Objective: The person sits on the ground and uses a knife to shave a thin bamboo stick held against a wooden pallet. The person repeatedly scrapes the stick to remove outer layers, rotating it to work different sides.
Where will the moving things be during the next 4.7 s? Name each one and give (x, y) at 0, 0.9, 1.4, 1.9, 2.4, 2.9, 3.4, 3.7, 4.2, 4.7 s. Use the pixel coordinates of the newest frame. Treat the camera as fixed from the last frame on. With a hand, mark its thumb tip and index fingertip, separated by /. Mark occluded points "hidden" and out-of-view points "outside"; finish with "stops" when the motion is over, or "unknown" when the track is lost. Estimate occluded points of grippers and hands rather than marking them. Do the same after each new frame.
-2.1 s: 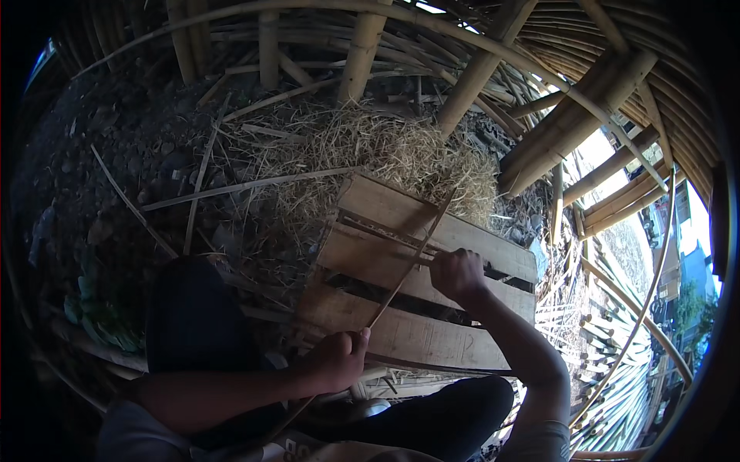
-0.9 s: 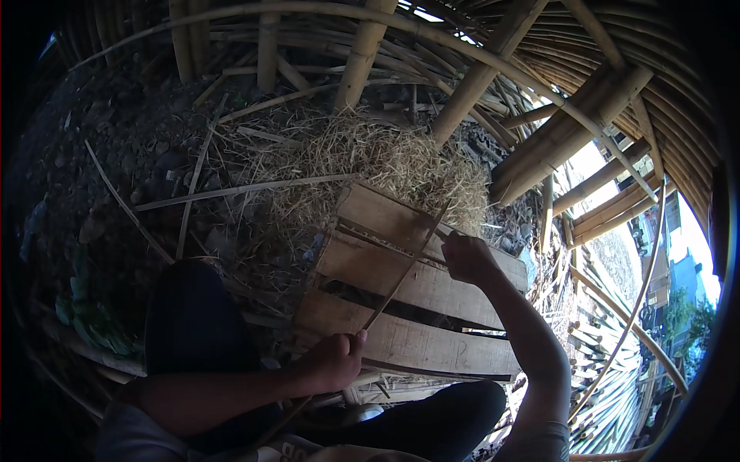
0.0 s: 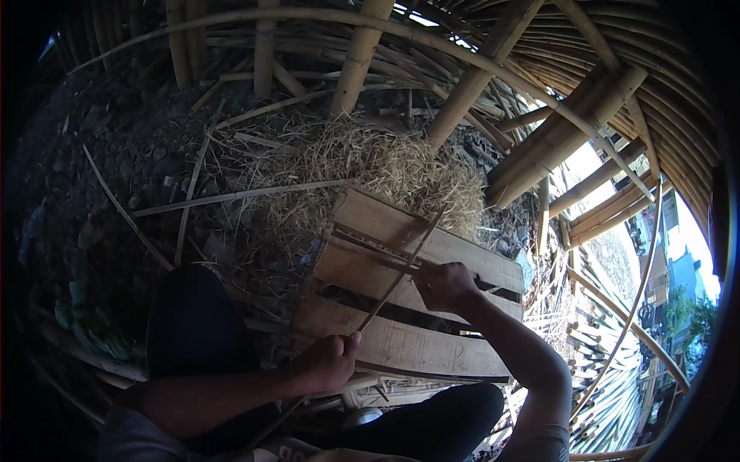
thin bamboo stick: (372, 314) (376, 316) (384, 324) (375, 336) (371, 330) (369, 330) (366, 335) (364, 328) (347, 342) (351, 344)
small knife with pink handle: (409, 270) (409, 265) (466, 238) (447, 252) (428, 275) (419, 279) (422, 289) (414, 290) (380, 324) (388, 297)
left hand: (359, 334)/(346, 361) (365, 335)/(353, 357) (371, 336)/(357, 363) (347, 352)/(349, 373) (352, 336)/(364, 362) (353, 344)/(356, 359) (362, 336)/(358, 357) (363, 333)/(359, 349) (351, 348)/(333, 359) (351, 349)/(334, 368)
right hand: (415, 277)/(426, 279) (424, 268)/(427, 266) (468, 244)/(475, 247) (451, 261)/(459, 268) (438, 286)/(444, 288) (428, 293)/(432, 293) (431, 302)/(431, 301) (429, 305)/(430, 303) (390, 327)/(401, 330) (389, 306)/(397, 302)

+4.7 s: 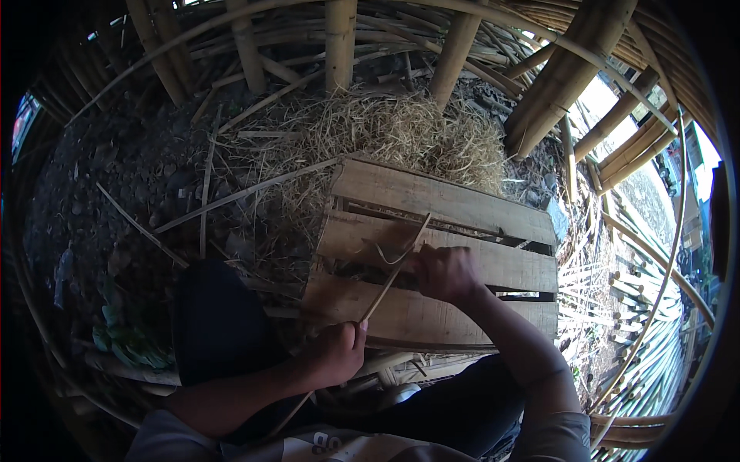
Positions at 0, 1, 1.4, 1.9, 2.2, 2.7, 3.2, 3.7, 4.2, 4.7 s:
thin bamboo stick: (364, 320) (361, 322) (365, 318) (363, 312) (361, 312) (348, 304) (334, 299) stops
small knife with pink handle: (400, 266) (456, 208) (423, 226) (459, 242) (499, 195) (438, 227) (449, 252) (450, 232) (422, 224) (433, 238)
left hand: (364, 325)/(352, 348) (363, 329)/(352, 349) (366, 325)/(354, 344) (363, 319)/(350, 341) (362, 319)/(349, 341) (347, 308)/(337, 331) (331, 302)/(326, 327) stops
right hand: (402, 275)/(411, 269) (460, 225)/(471, 236) (415, 252)/(422, 253) (466, 262)/(461, 253) (504, 204)/(487, 217) (431, 240)/(441, 231) (464, 258)/(463, 250) (462, 241)/(460, 236) (434, 245)/(431, 233) (449, 246)/(446, 238)

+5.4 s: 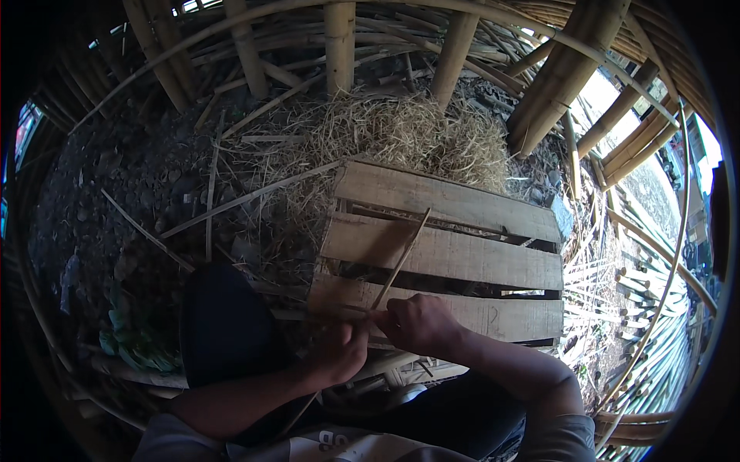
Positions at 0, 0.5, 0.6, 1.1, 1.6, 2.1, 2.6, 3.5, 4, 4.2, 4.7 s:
small knife with pink handle: (370, 313) (367, 311) (390, 267) (373, 301) (393, 261) (409, 250) (412, 250) (414, 249) (411, 245) (416, 243) (400, 265)
left hand: (364, 332)/(364, 328) (367, 324)/(360, 339) stops
right hand: (379, 321)/(399, 321) (380, 302)/(400, 304) (397, 279)/(414, 285) (389, 288)/(413, 296) (398, 276)/(416, 280) (408, 268)/(423, 269) (411, 269)/(418, 263) (411, 266)/(421, 262) (417, 256)/(430, 256) (419, 253)/(432, 251) (420, 258)/(433, 259)

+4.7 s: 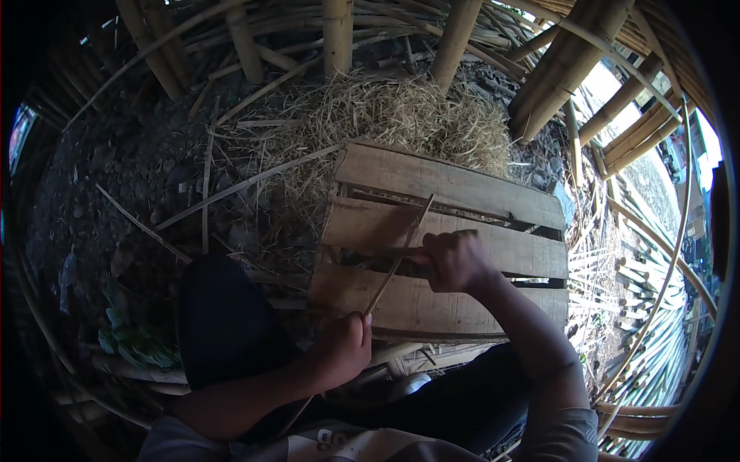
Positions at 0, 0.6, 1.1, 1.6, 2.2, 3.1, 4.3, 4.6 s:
thin bamboo stick: (369, 310) (369, 307) (386, 303) (397, 301) (393, 294) stops
small knife with pink handle: (406, 252) (406, 258) (391, 255) (455, 196) (396, 293) (383, 297) (420, 238) (419, 237)
left hand: (370, 320)/(362, 335) (369, 316)/(363, 333) (375, 317)/(375, 334) (385, 336)/(377, 347) (375, 325)/(373, 338) (380, 316)/(369, 330) (379, 314)/(369, 327) (379, 320)/(368, 331)
right hand: (427, 245)/(441, 246) (417, 261)/(434, 267) (394, 272)/(412, 286) (464, 209)/(467, 219) (414, 304)/(423, 303) (408, 287)/(416, 295) (436, 242)/(436, 256) (430, 239)/(436, 245)

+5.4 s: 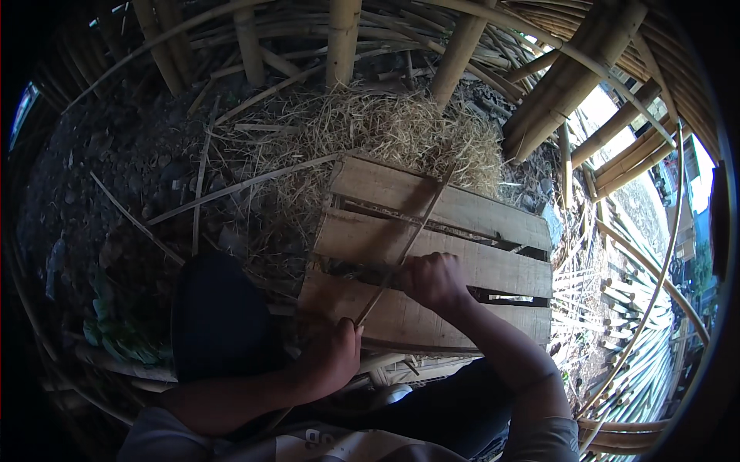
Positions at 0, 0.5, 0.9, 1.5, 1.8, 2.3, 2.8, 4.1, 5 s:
small knife with pink handle: (393, 270) (404, 267) (392, 291) (424, 240) (434, 222) (457, 190) (404, 277) (416, 257) (370, 302)
right hand: (414, 254)/(424, 259) (417, 279)/(431, 280) (418, 277)/(425, 275) (436, 241)/(456, 243) (440, 230)/(457, 232) (456, 213)/(470, 220) (415, 277)/(436, 285) (416, 273)/(430, 281) (383, 296)/(411, 301)

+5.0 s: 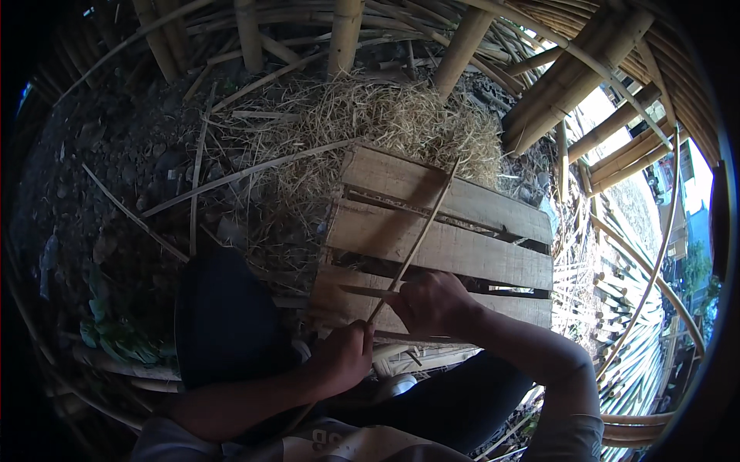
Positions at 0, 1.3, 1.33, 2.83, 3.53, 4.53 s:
thin bamboo stick: (382, 303) (383, 299) (380, 299) (350, 273) stops
small knife with pink handle: (380, 293) (400, 268) (411, 249) (414, 256) (445, 214) (451, 208)
left hand: (372, 328)/(365, 339) (374, 325)/(363, 334) (374, 325)/(363, 333) (342, 299)/(336, 319) (344, 306)/(339, 326) (340, 304)/(336, 326)
right hand: (394, 287)/(421, 292) (412, 256)/(438, 265) (419, 245)/(443, 255) (433, 258)/(427, 254) (462, 225)/(454, 221) (471, 219)/(465, 210)

